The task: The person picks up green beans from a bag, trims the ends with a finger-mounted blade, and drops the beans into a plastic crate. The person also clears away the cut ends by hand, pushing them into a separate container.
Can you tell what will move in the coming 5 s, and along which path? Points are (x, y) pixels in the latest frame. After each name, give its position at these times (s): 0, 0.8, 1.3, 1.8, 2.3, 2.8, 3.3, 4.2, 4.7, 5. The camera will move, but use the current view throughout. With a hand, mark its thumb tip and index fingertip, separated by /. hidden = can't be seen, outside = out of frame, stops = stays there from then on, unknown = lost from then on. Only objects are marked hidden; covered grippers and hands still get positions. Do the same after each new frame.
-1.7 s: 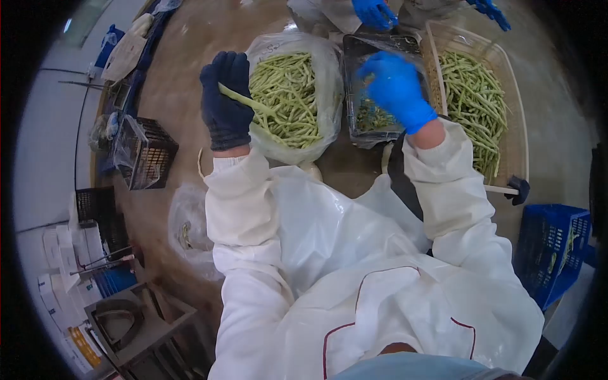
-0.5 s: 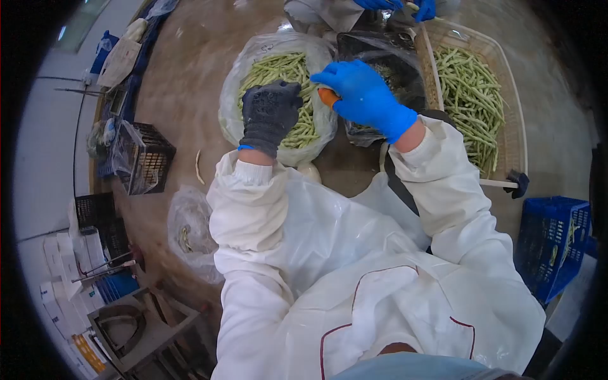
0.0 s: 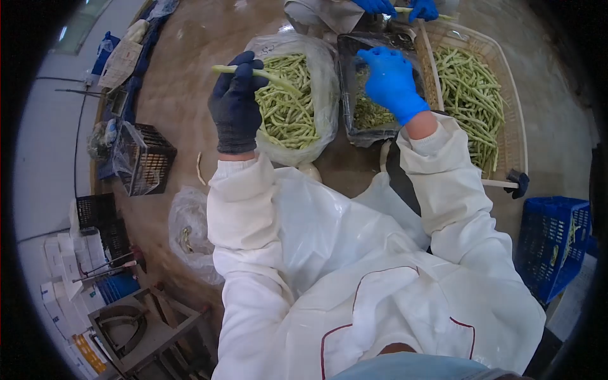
bunch of green beans: hidden hidden hidden hidden hidden hidden hidden (287, 98) (242, 69) (216, 61)
left hand: (254, 69)/(257, 57) (268, 84)/(271, 72) (273, 103)/(272, 101) (298, 148)/(293, 146) (300, 106)/(283, 89) (293, 121)/(286, 108) (301, 111)/(285, 93) (294, 110)/(288, 96) (251, 88)/(244, 78) (232, 79)/(227, 74)
right hand: (356, 76)/(350, 61) (499, 170)/(501, 164) (348, 171)/(339, 161) (363, 175)/(363, 171) (368, 174)/(360, 166) (370, 175)/(359, 165) (381, 179)/(359, 166) (382, 179)/(371, 169) (368, 183)/(368, 179) (334, 136)/(327, 122)

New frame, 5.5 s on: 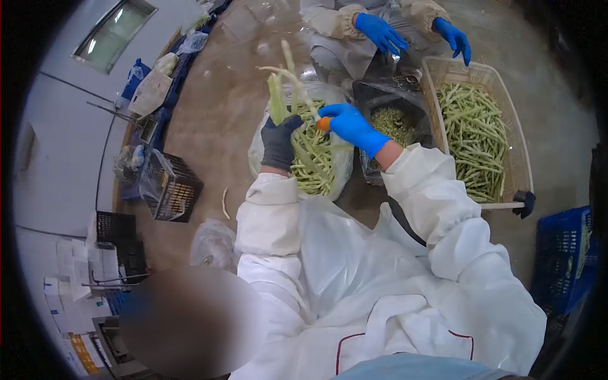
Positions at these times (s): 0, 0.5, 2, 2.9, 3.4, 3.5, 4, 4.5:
bunch of green beans: (279, 109) (275, 123) (282, 125) (292, 133) (309, 124) (311, 124) (295, 117) (254, 138)
left hand: (298, 119)/(293, 111) (276, 118)/(281, 110) (291, 118)/(283, 112) (301, 133)/(299, 116) (312, 140)/(302, 120) (312, 141)/(303, 119) (309, 119)/(295, 106) (244, 130)/(243, 124)
right hand: (322, 121)/(319, 115) (338, 115)/(334, 120) (326, 132)/(319, 138) (332, 163)/(330, 169) (342, 127)/(328, 116) (340, 128)/(330, 121) (334, 116)/(325, 118) (370, 106)/(366, 93)

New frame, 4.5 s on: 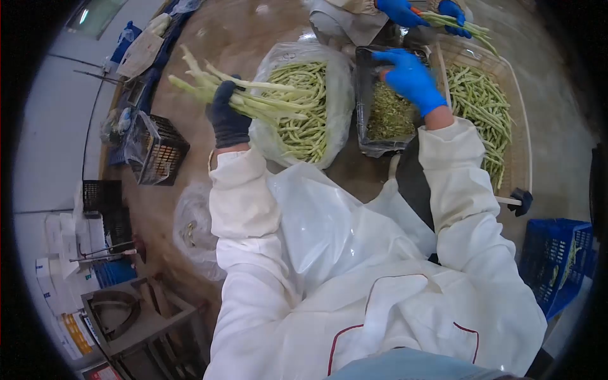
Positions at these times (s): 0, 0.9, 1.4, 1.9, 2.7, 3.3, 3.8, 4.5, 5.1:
bunch of green beans: (242, 97) (296, 90) (285, 84) (302, 102) (313, 115) (297, 89) (318, 104) (328, 111) (329, 107)
left hand: (232, 88)/(231, 81) (302, 75)/(295, 68) (296, 76)/(285, 68) (314, 94)/(311, 84) (323, 115)/(327, 103) (304, 86)/(301, 72) (327, 96)/(326, 82) (336, 99)/(346, 94) (338, 102)/(342, 90)
right hand: (378, 73)/(374, 58) (321, 102)/(318, 94) (324, 102)/(319, 93) (360, 66)/(358, 58) (363, 70)/(353, 62) (346, 80)/(335, 77) (345, 69)/(336, 62) (352, 84)/(343, 72) (348, 86)/(344, 72)

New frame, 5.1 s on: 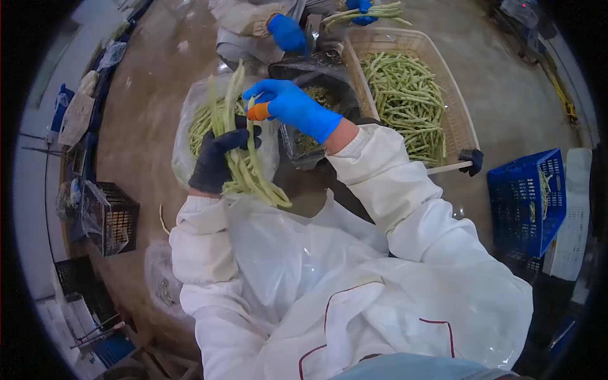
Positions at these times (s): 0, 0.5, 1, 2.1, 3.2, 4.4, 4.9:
bunch of green beans: (237, 142) (243, 137) (227, 136) (174, 137) (137, 143) (212, 115) (192, 131)
left hand: (244, 135)/(247, 122) (252, 142)/(248, 120) (245, 144)/(232, 116) (174, 126)/(161, 122) (154, 137)/(143, 136) (229, 135)/(216, 123) (200, 126)/(197, 116)
right hand: (252, 115)/(246, 102) (272, 122)/(266, 116) (269, 119)/(266, 123) (280, 98)/(273, 108) (270, 103)/(271, 94) (254, 118)/(246, 110) (253, 114)/(247, 109)

